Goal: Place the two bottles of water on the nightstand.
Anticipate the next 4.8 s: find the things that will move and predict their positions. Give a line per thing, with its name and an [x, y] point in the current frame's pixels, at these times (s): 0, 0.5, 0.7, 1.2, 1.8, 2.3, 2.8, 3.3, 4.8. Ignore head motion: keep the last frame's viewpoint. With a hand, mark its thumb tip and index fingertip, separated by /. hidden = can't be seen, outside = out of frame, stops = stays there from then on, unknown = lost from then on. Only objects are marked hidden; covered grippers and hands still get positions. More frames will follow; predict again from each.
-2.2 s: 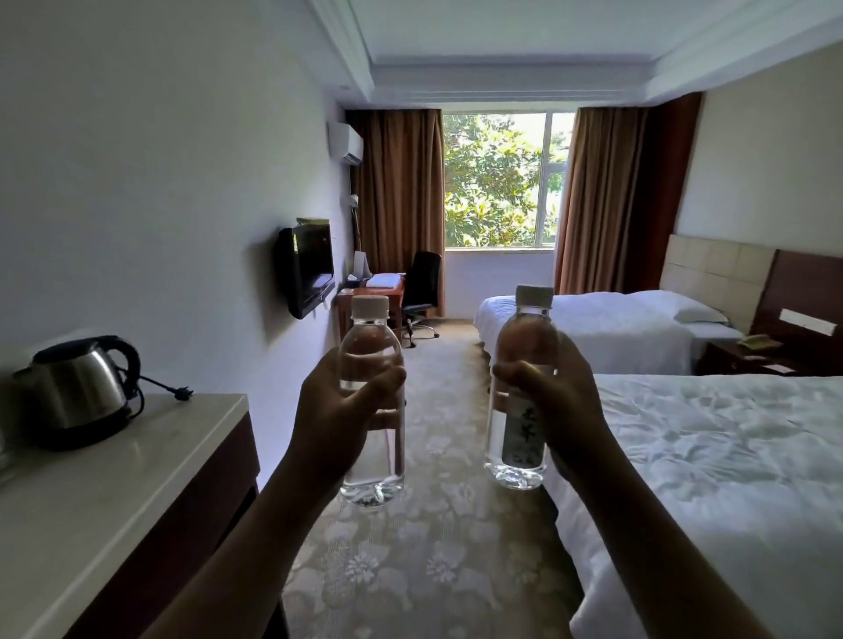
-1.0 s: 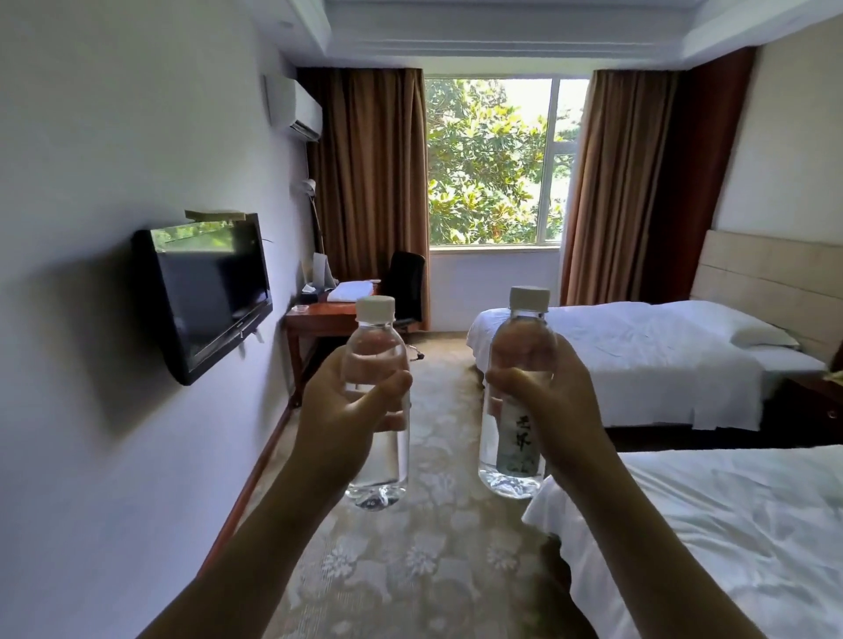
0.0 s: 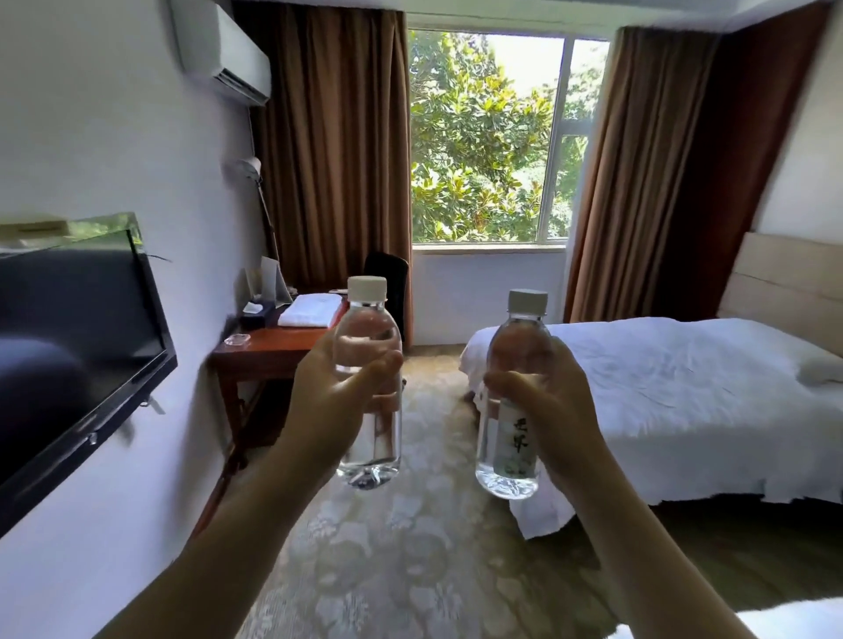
clear water bottle with white cap: [367, 385] [443, 287] [468, 262] [562, 251] [695, 267] [777, 261] outside outside outside
clear water bottle with white cap: [516, 395] [514, 290] [534, 269] [617, 261] [746, 283] [840, 276] outside outside outside
left hand: [406, 355]/[395, 332] [460, 271]/[452, 263] [482, 248]/[475, 243] [575, 244]/[577, 238] [711, 267]/[715, 255] [792, 257]/[798, 249] outside outside outside
right hand: [485, 379]/[500, 348] [501, 277]/[506, 270] [520, 257]/[528, 252] [607, 255]/[621, 248] [736, 272]/[762, 274] [829, 265]/outside outside outside outside

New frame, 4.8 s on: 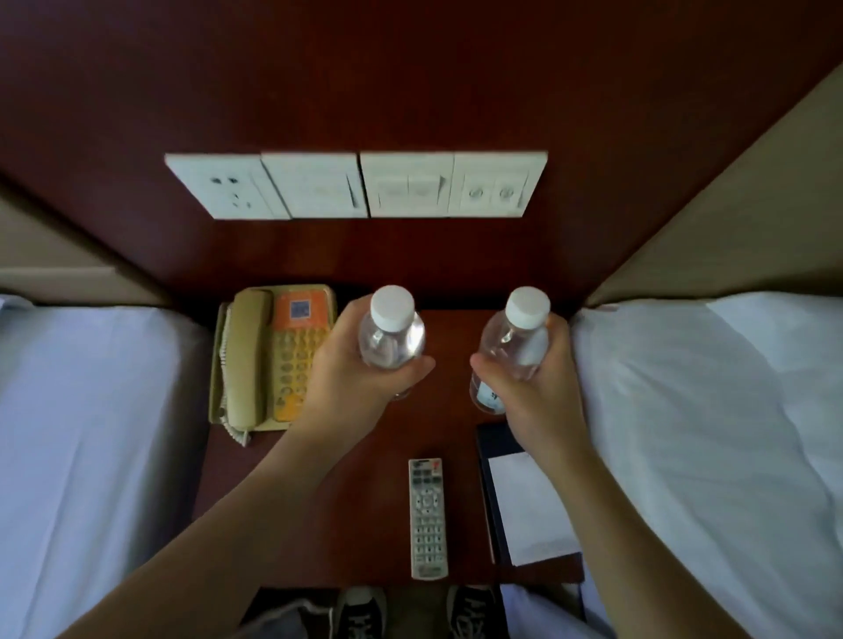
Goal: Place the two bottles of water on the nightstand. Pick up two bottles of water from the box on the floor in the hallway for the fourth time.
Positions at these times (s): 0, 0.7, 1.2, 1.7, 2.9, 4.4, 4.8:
clear water bottle with white cap: [391, 340] [413, 341] [402, 328] [426, 296] [441, 293] hidden hidden
clear water bottle with white cap: [510, 350] [484, 362] [490, 336] [495, 301] [489, 295] hidden hidden
left hand: [429, 364]/[401, 307] [446, 365]/[403, 331] [431, 356]/[394, 331] [431, 345]/[426, 306] [455, 344]/[448, 299] unknown
right hand: [472, 358]/[512, 310] [450, 386]/[477, 347] [455, 363]/[490, 325] [462, 341]/[485, 306] [453, 346]/[479, 294] unknown

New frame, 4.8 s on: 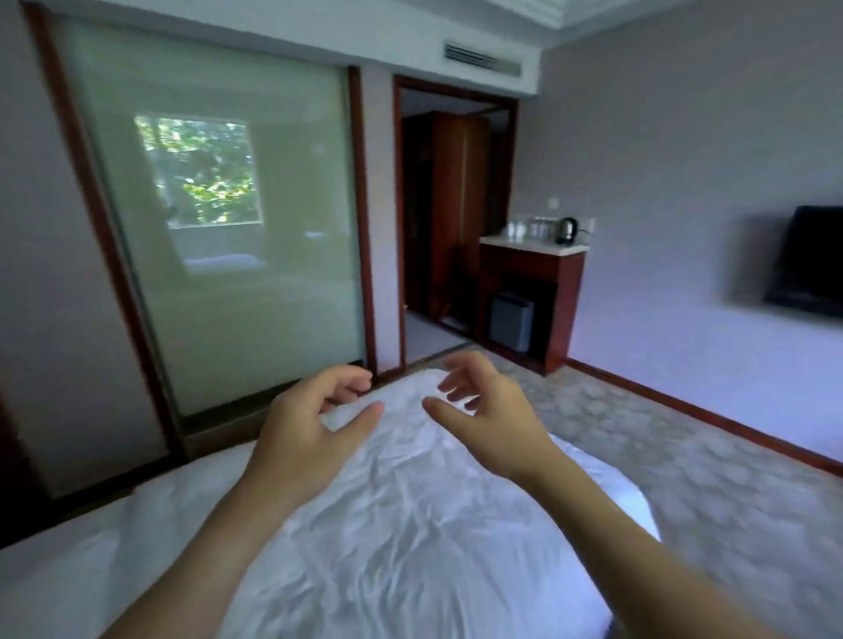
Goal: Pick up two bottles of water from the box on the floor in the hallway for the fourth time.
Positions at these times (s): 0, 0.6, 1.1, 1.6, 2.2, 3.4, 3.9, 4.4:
left hand: [378, 410]/[376, 387] outside outside outside [796, 243]/[797, 234] [578, 221]/[574, 218] [539, 215]/[535, 211] [490, 213]/[487, 210]
right hand: [425, 403]/[438, 368] outside outside outside [817, 243]/[822, 238] [584, 222]/[582, 218] [543, 217]/[542, 213] [496, 214]/[495, 211]

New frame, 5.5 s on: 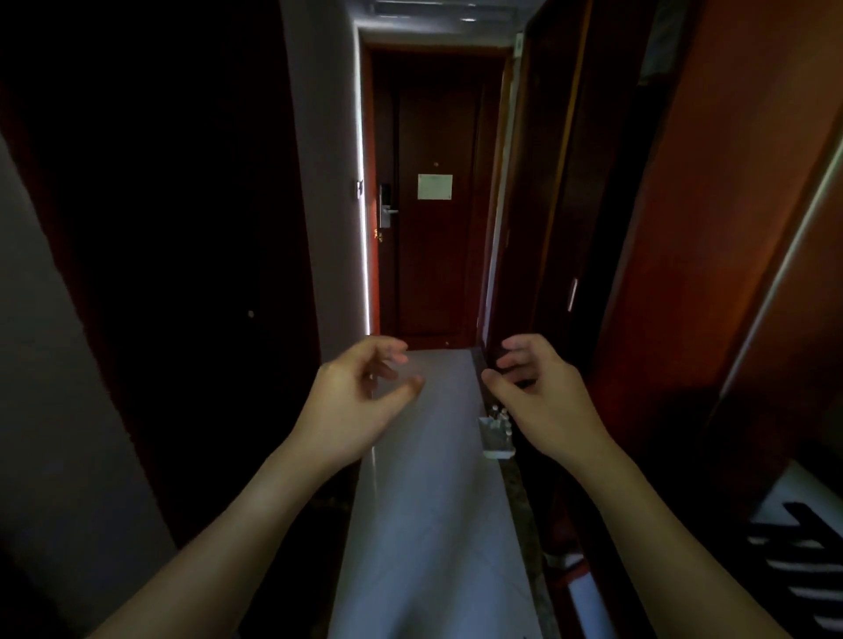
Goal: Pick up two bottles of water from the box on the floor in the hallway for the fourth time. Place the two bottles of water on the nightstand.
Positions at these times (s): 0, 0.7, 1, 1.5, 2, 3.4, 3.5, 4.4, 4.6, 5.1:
clear water bottle with white cap: hidden [493, 415] [493, 415] [493, 415] [493, 415] [494, 403] [495, 392] [515, 221] [520, 203] [538, 197]
clear water bottle with white cap: hidden [507, 438] [507, 438] [507, 438] [507, 438] [508, 428] [510, 420] [530, 224] [531, 203] [549, 203]
left hand: [418, 379]/[411, 351] [457, 253]/[452, 233] [473, 235]/[468, 218] [486, 235]/[483, 225] [496, 270]/[497, 266] [495, 408]/[496, 403] [496, 395]/[497, 393] [518, 218]/[520, 218] [524, 199]/[527, 197] [540, 189]/[550, 194]
right hand: [483, 372]/[497, 341] [476, 252]/[486, 243] [486, 232]/[493, 224] [496, 231]/[501, 224] [507, 266]/[514, 262] [502, 427]/[512, 422] [502, 415]/[517, 418] [531, 222]/[536, 217] [532, 197]/[540, 195] [549, 194]/[559, 190]

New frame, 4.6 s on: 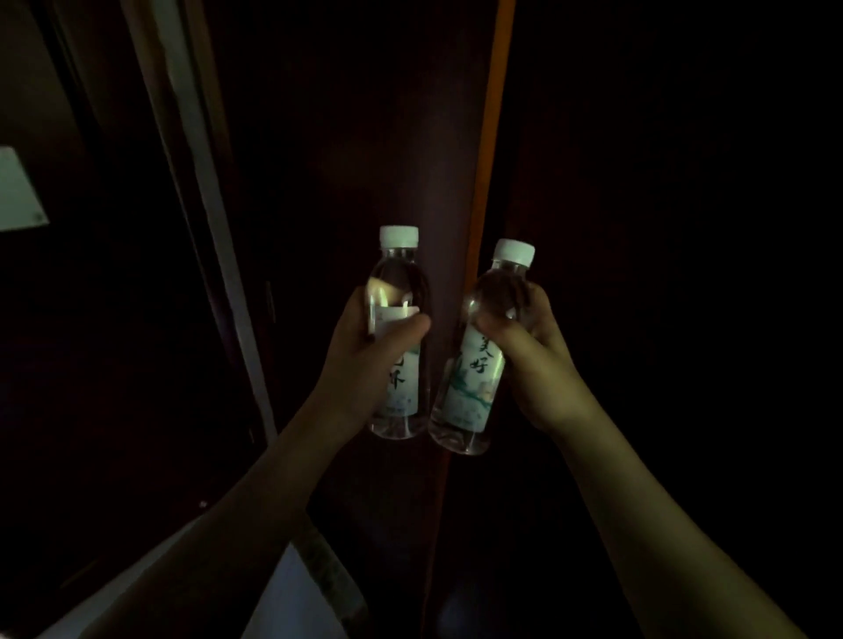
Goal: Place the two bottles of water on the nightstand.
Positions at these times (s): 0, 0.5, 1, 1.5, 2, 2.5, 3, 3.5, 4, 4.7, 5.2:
clear water bottle with white cap: [396, 333] [561, 345] hidden hidden hidden hidden hidden hidden hidden hidden hidden
clear water bottle with white cap: [483, 348] [660, 390] hidden hidden hidden hidden hidden hidden hidden hidden hidden
left hand: [425, 323]/[415, 298] [597, 317]/[601, 308] unknown
right hand: [476, 316]/[484, 284] [655, 339]/[680, 299] unknown

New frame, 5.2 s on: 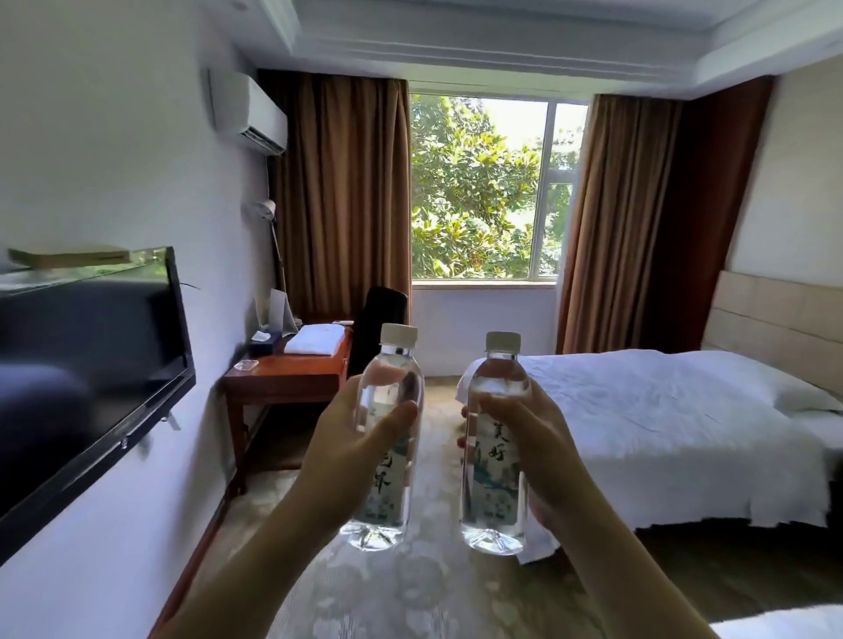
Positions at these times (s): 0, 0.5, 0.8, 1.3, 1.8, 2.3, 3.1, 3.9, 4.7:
clear water bottle with white cap: [386, 439] [431, 321] [473, 301] [538, 286] [609, 282] [714, 296] outside outside outside
clear water bottle with white cap: [497, 444] [492, 334] [518, 308] [576, 295] [637, 292] [751, 310] outside outside outside
left hand: [415, 402]/[408, 380] [445, 304]/[444, 300] [482, 286]/[482, 284] [546, 277]/[548, 272] [618, 271]/[624, 272] [724, 288]/[734, 286] outside outside outside
right hand: [479, 394]/[473, 379] [484, 309]/[484, 309] [514, 289]/[512, 287] [575, 281]/[575, 280] [639, 282]/[646, 277] [753, 297]/[764, 297] outside outside outside

